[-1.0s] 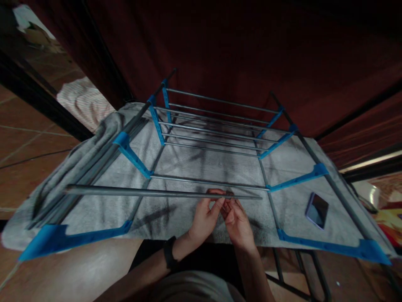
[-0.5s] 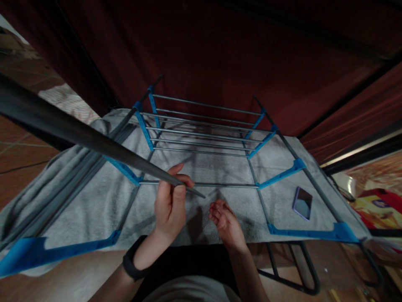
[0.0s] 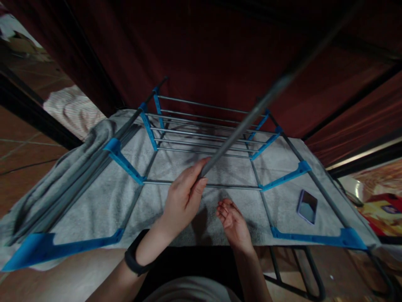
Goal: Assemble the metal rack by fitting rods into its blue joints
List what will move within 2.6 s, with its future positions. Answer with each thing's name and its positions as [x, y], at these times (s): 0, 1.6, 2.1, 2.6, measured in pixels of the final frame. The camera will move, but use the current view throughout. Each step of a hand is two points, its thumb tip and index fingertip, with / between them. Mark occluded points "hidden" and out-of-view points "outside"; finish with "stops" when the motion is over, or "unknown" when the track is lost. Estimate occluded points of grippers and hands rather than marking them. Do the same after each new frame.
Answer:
gray metal rod: [229, 141] [213, 205] stops
left hand: [204, 181]/[208, 162] [181, 207]/[192, 202] [174, 206]/[186, 200] [165, 205]/[173, 198]

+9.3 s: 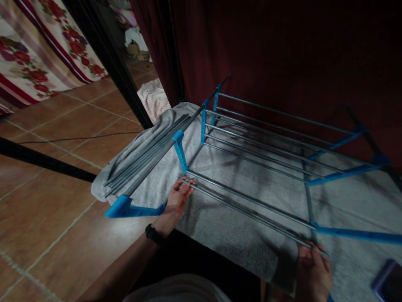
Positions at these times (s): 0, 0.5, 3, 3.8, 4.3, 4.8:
gray metal rod: [245, 213] [243, 212] [236, 203] [241, 207] [247, 211] [248, 212]
right hand: [309, 242]/[307, 239] [316, 245]/[321, 242] [315, 242]/[318, 241] [295, 235]/[298, 235] [283, 230]/[285, 231] [285, 235]/[288, 234]

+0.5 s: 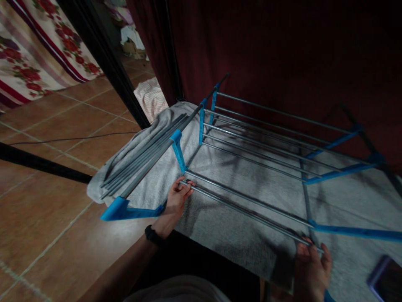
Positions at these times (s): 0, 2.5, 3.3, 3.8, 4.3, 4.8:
gray metal rod: [242, 211] [235, 202] [240, 206] [246, 210] stops
right hand: [314, 243]/[318, 240] [313, 240]/[315, 239] [293, 234]/[296, 233] [281, 229]/[283, 229] [283, 233]/[286, 232] [286, 236]/[288, 235]

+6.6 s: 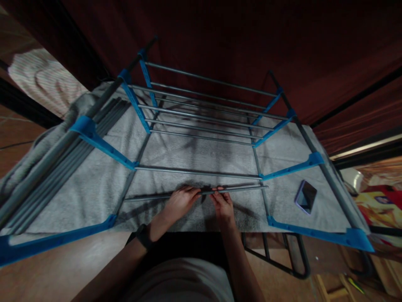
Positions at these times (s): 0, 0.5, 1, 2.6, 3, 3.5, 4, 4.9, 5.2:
gray metal rod: [201, 193] [198, 193] [195, 194] [201, 191] [202, 189] [200, 188] [202, 188] [207, 184] [208, 184]
left hand: [199, 195]/[201, 194] [198, 195]/[198, 194] [194, 197]/[197, 194] [182, 198]/[195, 187] [168, 191]/[174, 186] [156, 188]/[157, 186] [156, 187]/[156, 185] stops
right hand: [216, 193]/[219, 190] [235, 188]/[235, 187] [258, 190]/[256, 188] unknown

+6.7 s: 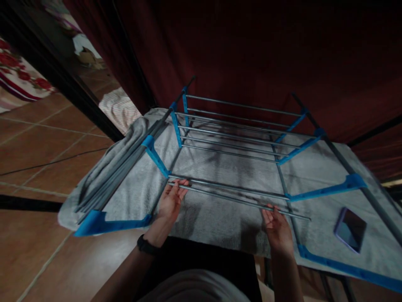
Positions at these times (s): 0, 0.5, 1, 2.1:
gray metal rod: [232, 200] [218, 189] [220, 149] [215, 199]
left hand: [179, 182]/[178, 182] [208, 183]/[209, 182] [223, 180]/[226, 170] [205, 200]/[206, 199]
right hand: [273, 210]/[275, 210] [263, 208]/[264, 205] [225, 207]/[224, 205] [277, 200]/[276, 202]

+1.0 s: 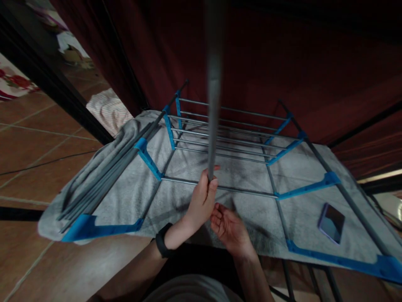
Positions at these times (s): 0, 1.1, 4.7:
gray metal rod: [212, 151] [209, 201] [220, 202]
left hand: [216, 181]/[219, 171] [199, 202]/[200, 201] [168, 188]/[165, 189]
right hand: [218, 207]/[217, 205] [267, 199]/[267, 201] [263, 210]/[263, 198]

